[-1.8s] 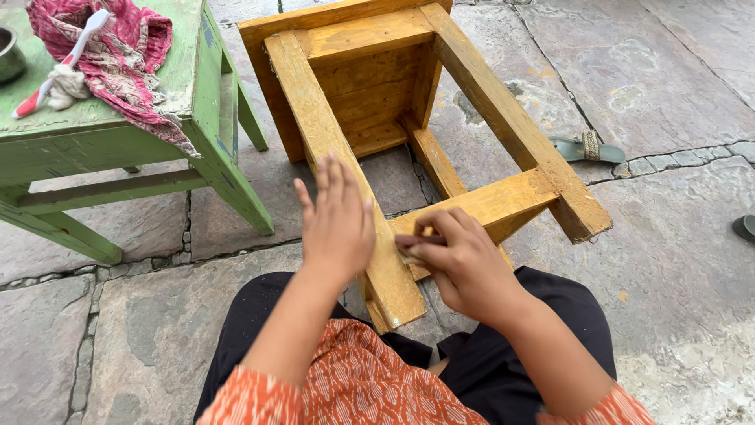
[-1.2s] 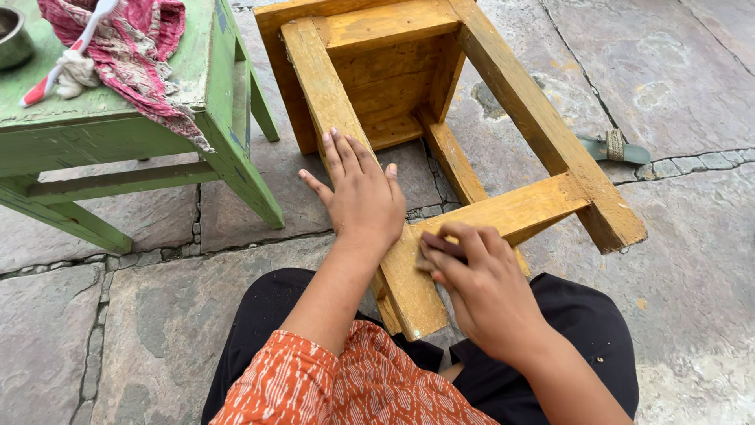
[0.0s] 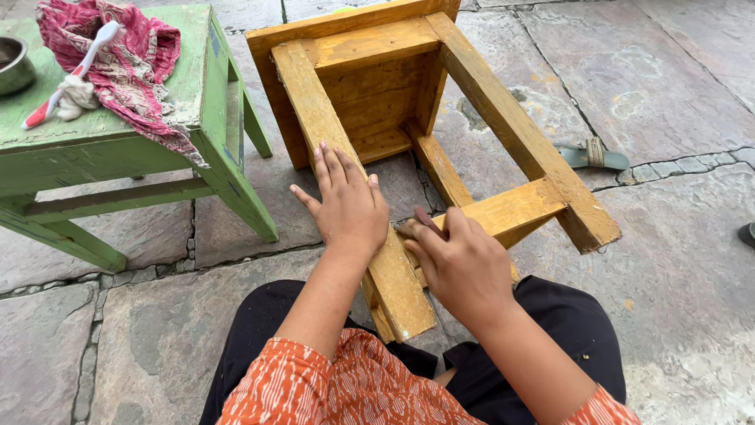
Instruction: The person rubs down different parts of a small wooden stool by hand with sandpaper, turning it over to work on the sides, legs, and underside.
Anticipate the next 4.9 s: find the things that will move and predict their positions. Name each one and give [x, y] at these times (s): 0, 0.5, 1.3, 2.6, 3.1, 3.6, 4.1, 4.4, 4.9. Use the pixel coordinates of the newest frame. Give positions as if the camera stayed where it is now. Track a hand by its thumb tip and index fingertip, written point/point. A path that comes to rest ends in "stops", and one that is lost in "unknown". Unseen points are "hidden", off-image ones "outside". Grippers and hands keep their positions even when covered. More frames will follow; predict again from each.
folded brown sandpaper: [422, 227] [417, 219] [513, 178] [473, 217] [532, 198] [540, 199] [524, 205] [470, 215] [539, 181]
left hand: [369, 178]/[336, 148] [371, 180]/[335, 152] [402, 213]/[362, 175] stops
right hand: [407, 245]/[414, 229] [416, 230]/[419, 225] [493, 186]/[492, 179] [464, 231]/[463, 217] [515, 208]/[520, 206] [531, 208]/[534, 208] [515, 215]/[513, 214] [466, 226]/[469, 225] [525, 197]/[530, 194]

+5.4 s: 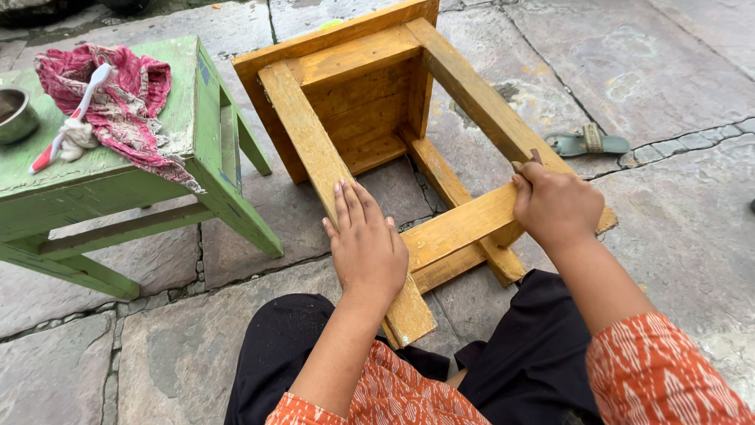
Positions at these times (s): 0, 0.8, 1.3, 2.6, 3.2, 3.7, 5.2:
folded brown sandpaper: [527, 164] [523, 166] [536, 165] [539, 170] [542, 169] [434, 230] [543, 174]
right hand: [514, 175]/[521, 177] [512, 182]/[515, 178] [524, 177]/[531, 180] [523, 184]/[531, 186] [530, 180]/[540, 181] [432, 250]/[433, 243] [533, 187]/[541, 187]

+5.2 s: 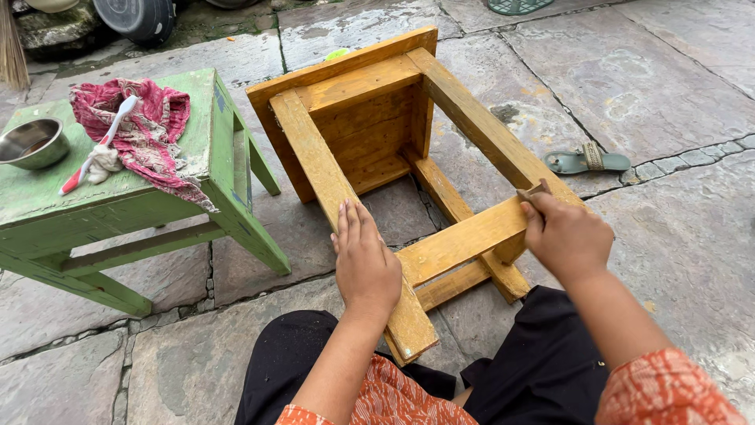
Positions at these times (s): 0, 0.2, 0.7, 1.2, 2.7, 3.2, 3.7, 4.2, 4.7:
yellow wooden stool: [412, 181] [417, 180] [410, 180] [413, 184] [415, 182] [389, 168] [378, 176] stops
folded brown sandpaper: [534, 192] [527, 195] [518, 187] [446, 241] [564, 181] [533, 170] [506, 193] [499, 191] [500, 193]
left hand: [376, 238]/[356, 203] [380, 239]/[359, 202] [374, 237]/[353, 204] [384, 235]/[357, 205] [388, 233]/[326, 200] [348, 201]/[294, 164] [340, 184]/[293, 158] [335, 198]/[296, 169] [340, 206]/[304, 176]
right hand: [525, 205]/[533, 205] [513, 207]/[518, 205] [509, 199]/[517, 197] [448, 256]/[452, 255] [552, 189]/[569, 167] [513, 182]/[531, 174] [487, 208]/[505, 196] [479, 207]/[499, 191] [477, 209]/[499, 191]

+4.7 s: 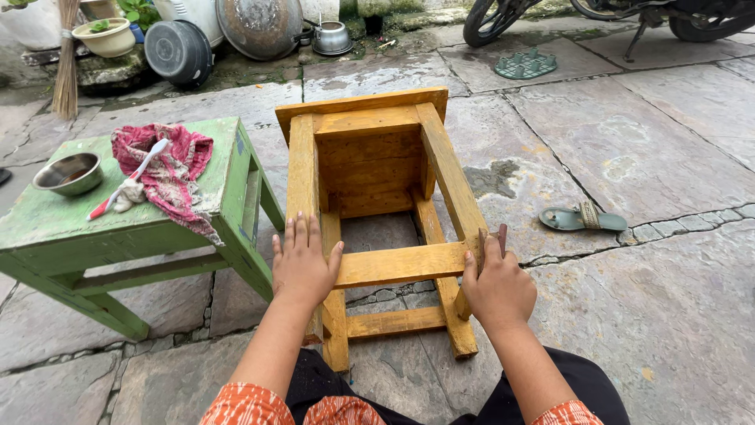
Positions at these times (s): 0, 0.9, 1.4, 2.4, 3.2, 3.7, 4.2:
folded brown sandpaper: [492, 242] [494, 241] [495, 243] [329, 243] [336, 263] [353, 254] [356, 264]
left hand: [339, 244]/[309, 213] [336, 245]/[309, 217] [307, 233]/[289, 215] [303, 274]/[283, 246] [330, 286]/[333, 259] [341, 285]/[344, 246] [351, 296]/[349, 268]
right hand: [470, 256]/[492, 240] [472, 257]/[492, 240] [476, 255]/[492, 243] [342, 264]/[331, 244] [356, 298]/[337, 266] [375, 293]/[356, 260] [370, 305]/[362, 274]

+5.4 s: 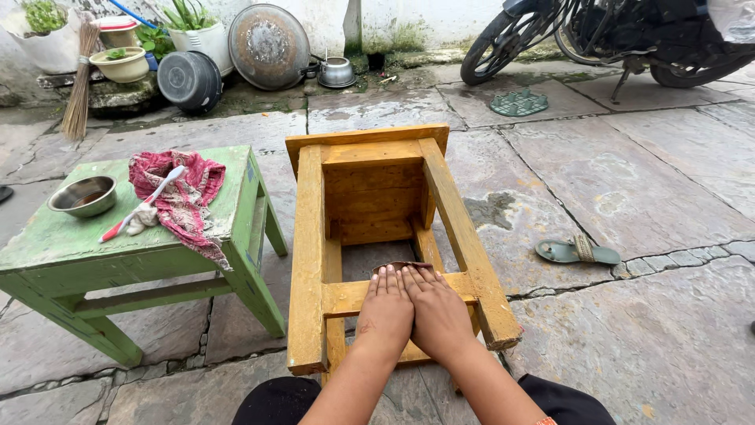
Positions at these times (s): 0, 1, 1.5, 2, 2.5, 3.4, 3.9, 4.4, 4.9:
yellow wooden stool: [382, 248] [381, 239] [386, 230] [383, 235] [383, 236] [385, 241] [382, 242] [386, 234] [377, 236]
folded brown sandpaper: [403, 268] [395, 265] [389, 260] [382, 282] [419, 273] [446, 265] [448, 265] [452, 268] [372, 276]
left hand: [401, 302]/[398, 270] [385, 307]/[388, 270] [381, 309]/[381, 267] [370, 329]/[371, 286] [400, 326]/[410, 279] [430, 320]/[427, 264] [433, 320]/[433, 263] [436, 331]/[436, 267] [363, 348]/[354, 283]
right hand: [413, 301]/[406, 267] [401, 316]/[400, 270] [396, 323]/[390, 270] [393, 330]/[380, 289] [423, 309]/[413, 273] [446, 301]/[440, 262] [450, 300]/[447, 264] [447, 308]/[441, 270] [376, 321]/[364, 280]

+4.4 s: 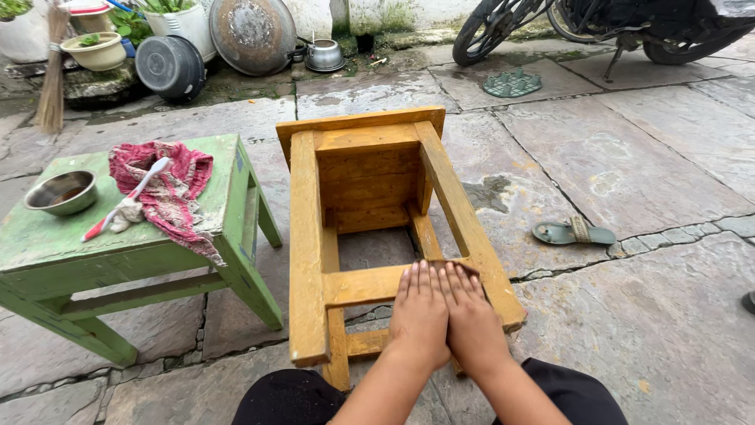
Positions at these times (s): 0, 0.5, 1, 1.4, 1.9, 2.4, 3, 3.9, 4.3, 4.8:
folded brown sandpaper: [449, 268] [369, 280] [428, 263] [444, 264] [434, 277] [427, 273] [415, 274] [399, 283] [442, 279] [413, 271]
left hand: [436, 332]/[433, 268] [363, 354]/[351, 288] [434, 334]/[417, 267] [424, 325]/[425, 267] [389, 329]/[383, 271] [344, 281]/[331, 248] [329, 281]/[316, 253] [329, 281]/[313, 257] [313, 278]/[283, 258] [295, 281]/[293, 297]
right hand: [446, 309]/[439, 270] [375, 326]/[361, 284] [436, 311]/[423, 270] [451, 299]/[439, 267] [427, 311]/[436, 276] [445, 292]/[428, 262] [415, 292]/[403, 284] [392, 303]/[382, 292] [442, 303]/[434, 283] [423, 295]/[406, 282]

